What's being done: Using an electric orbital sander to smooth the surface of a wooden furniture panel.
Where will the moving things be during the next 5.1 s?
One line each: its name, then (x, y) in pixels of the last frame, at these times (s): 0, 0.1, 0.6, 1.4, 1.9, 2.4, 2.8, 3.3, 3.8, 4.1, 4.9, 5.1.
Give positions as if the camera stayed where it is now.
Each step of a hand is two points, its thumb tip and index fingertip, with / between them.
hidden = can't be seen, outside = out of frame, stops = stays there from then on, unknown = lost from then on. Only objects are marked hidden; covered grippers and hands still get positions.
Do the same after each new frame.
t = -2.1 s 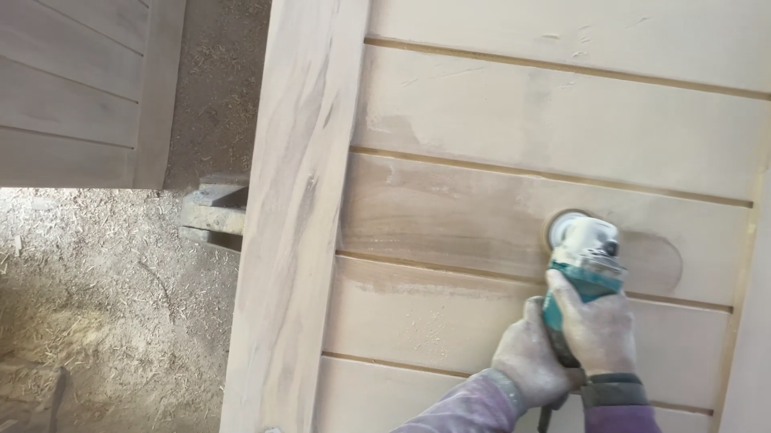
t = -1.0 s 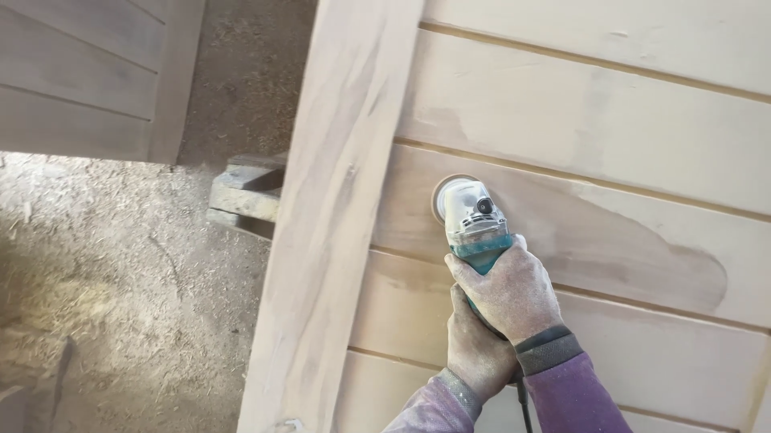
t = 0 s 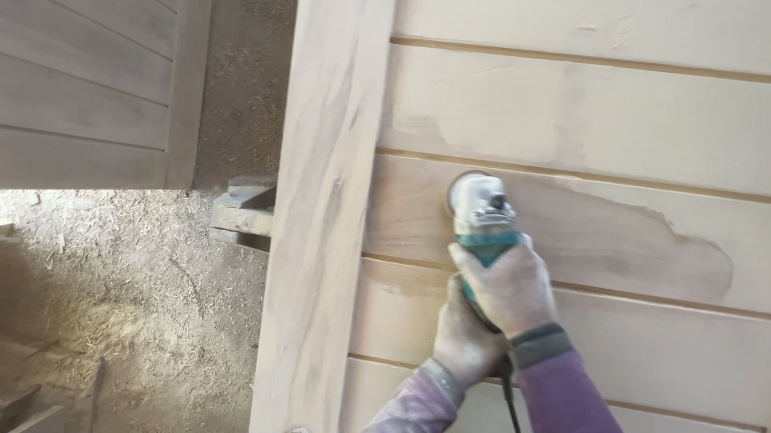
teal and silver corded electric sander: (487, 238) (447, 225) (455, 220) (690, 250) (565, 251) (413, 141) (408, 187) (623, 209) outside (755, 203) (611, 223) (719, 227)
left hand: (530, 321)/(479, 280) (499, 303)/(450, 265) (515, 294)/(462, 261) (731, 355)/(648, 297) (602, 346)/(544, 295) (463, 227)/(416, 194) (472, 262)/(419, 232) (675, 300)/(599, 254) outside/(726, 255) outside/(706, 248) (698, 305)/(619, 258) outside/(698, 274)
right hand: (459, 247)/(501, 248) (419, 237)/(468, 234) (427, 236)/(479, 228) (652, 256)/(672, 258) (533, 261)/(572, 264) (386, 162)/(432, 162) (387, 204)/(435, 198) (589, 220)/(622, 222) (750, 212)/(752, 228) (724, 207)/(732, 219) (592, 246)/(632, 233) (688, 239)/(718, 240)

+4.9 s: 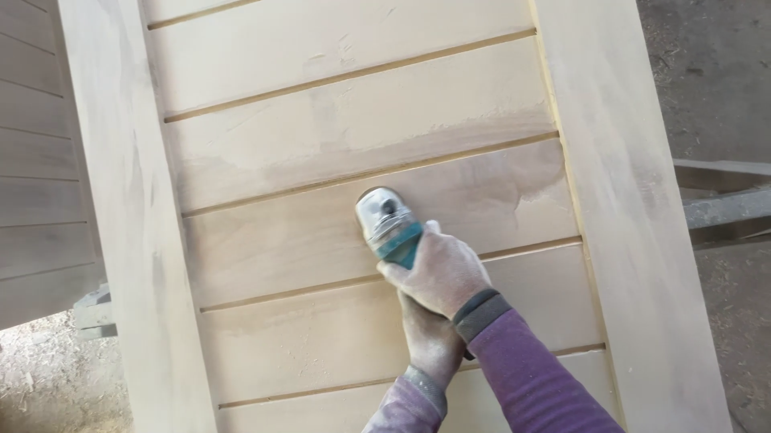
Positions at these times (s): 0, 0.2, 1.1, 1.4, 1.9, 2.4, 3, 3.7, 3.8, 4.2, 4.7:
teal and silver corded electric sander: (399, 241) (488, 217) (523, 274) (479, 289) (359, 308) (458, 278) (540, 249) (440, 260) (505, 252) (536, 229) (373, 259)
left hand: (480, 293)/(422, 268) (546, 292)/(494, 261) (548, 367)/(503, 316) (503, 384)/(466, 333) (413, 377)/(377, 339) (516, 349)/(466, 312) (575, 344)/(526, 294) (508, 332)/(464, 293) (558, 335)/(509, 293) (578, 324)/(521, 275) (433, 331)/(392, 298)
right hand: (384, 266)/(429, 242) (464, 235)/(505, 225) (497, 282)/(525, 279) (449, 298)/(484, 295) (336, 328)/(377, 312) (431, 297)/(477, 284) (506, 258)/(547, 260) (424, 283)/(463, 266) (475, 271)/(516, 262) (505, 243)/(540, 240) (351, 284)/(397, 265)

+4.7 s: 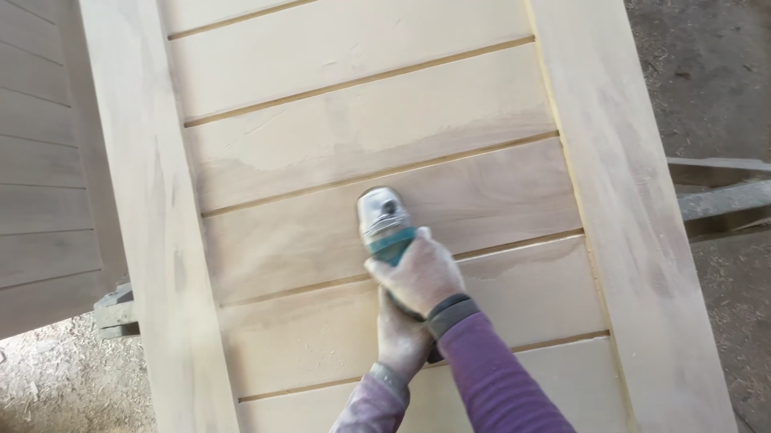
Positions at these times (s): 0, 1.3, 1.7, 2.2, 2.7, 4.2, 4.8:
teal and silver corded electric sander: (390, 239) (284, 258) (352, 281) (487, 273) (304, 305) outside (471, 406)
left hand: (450, 306)/(408, 278) (355, 310)/(326, 287) (418, 326)/(380, 295) (510, 368)/(468, 328) (335, 389)/(311, 346) outside outside
right hand: (371, 263)/(414, 246) (270, 284)/(315, 258) (330, 309)/(370, 288) (465, 280)/(500, 275) (279, 326)/(321, 309) outside (442, 424)/(488, 413)

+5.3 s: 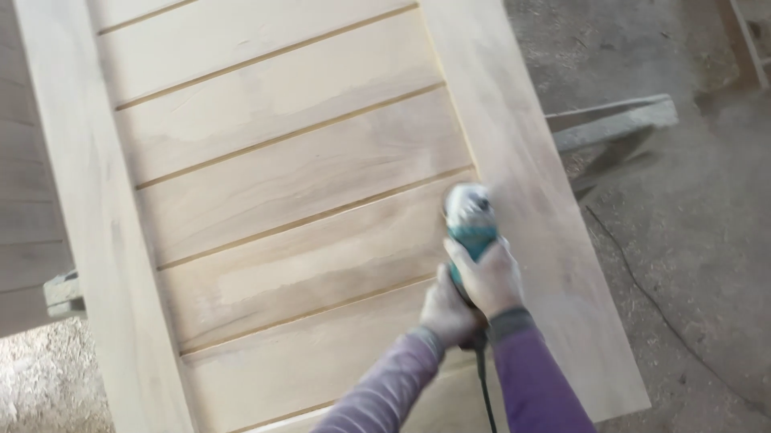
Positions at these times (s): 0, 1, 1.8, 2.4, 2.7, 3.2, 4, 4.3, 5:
teal and silver corded electric sander: (473, 233) (422, 307) (261, 342) (426, 306) (489, 276) (408, 275) (355, 297) (438, 274) (432, 242)
left hand: (494, 309)/(459, 275) (443, 390)/(412, 344) (326, 386)/(311, 364) (470, 364)/(436, 334) (515, 352)/(477, 313) (439, 351)/(407, 308) (398, 356)/(388, 337) (485, 337)/(442, 302) (464, 317)/(429, 278)
right hand: (449, 245)/(486, 245) (392, 323)/(435, 316) (240, 376)/(281, 340) (403, 327)/(445, 309) (454, 285)/(499, 284) (382, 284)/(422, 284) (330, 317)/(369, 298) (411, 291)/(448, 282) (406, 252)/(437, 249)

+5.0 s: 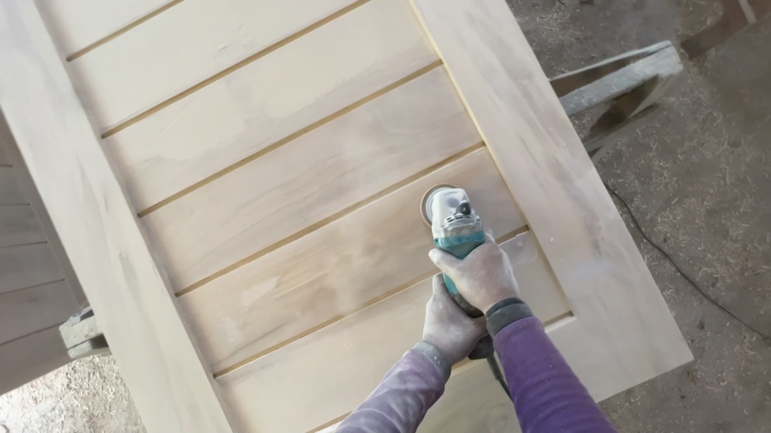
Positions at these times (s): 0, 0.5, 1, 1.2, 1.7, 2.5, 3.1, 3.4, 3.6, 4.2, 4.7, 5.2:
teal and silver corded electric sander: (459, 239) (312, 313) (417, 277) (465, 255) (489, 204) (323, 297) (478, 223) (483, 182) (464, 190) (343, 272) (324, 311) (482, 236)
left hand: (507, 313)/(461, 277) (393, 356)/(362, 336) (482, 316)/(443, 297) (530, 307)/(475, 281) (540, 278)/(487, 247) (397, 333)/(371, 316) (537, 285)/(488, 260) (534, 251)/(484, 227) (513, 261)/(467, 236) (401, 325)/(362, 296) (377, 330)/(372, 316) (516, 315)/(472, 282)
right hand: (434, 255)/(463, 245) (301, 337)/(334, 308) (398, 303)/(435, 280) (443, 281)/(482, 262) (464, 221)/(493, 220) (313, 314)/(348, 289) (453, 241)/(488, 230) (458, 200)/(488, 201) (440, 207)/(465, 205) (322, 291)/(362, 272) (305, 338)/(340, 305) (453, 255)/(484, 251)

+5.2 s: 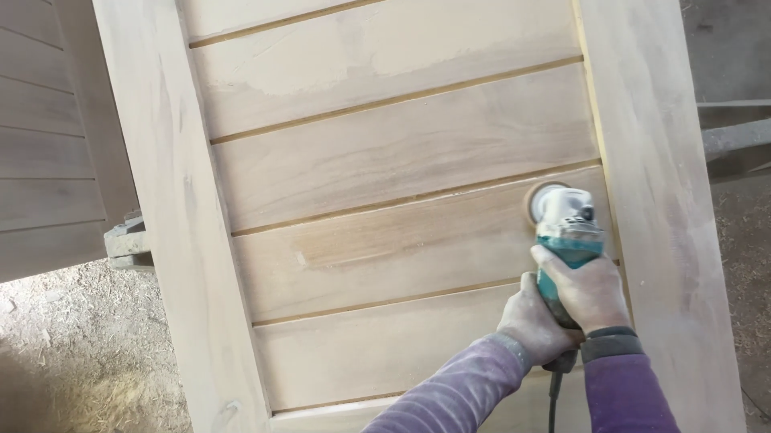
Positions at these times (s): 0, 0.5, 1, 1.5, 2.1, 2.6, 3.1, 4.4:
teal and silver corded electric sander: (569, 245) (457, 275) (330, 310) (476, 283) (541, 284) (376, 307) (483, 298) (370, 318)
left hand: (590, 334)/(540, 287) (494, 357)/(456, 308) (401, 351)/(380, 332) (535, 353)/(485, 308) (556, 380)/(518, 323) (429, 365)/(405, 338) (505, 384)/(470, 332) (416, 386)/(381, 337)
right hand: (533, 256)/(559, 259) (429, 286)/(468, 279) (318, 336)/(356, 310) (451, 301)/(494, 291) (513, 289)/(538, 296) (358, 328)/(395, 312) (445, 315)/(478, 308) (344, 339)/(384, 314)

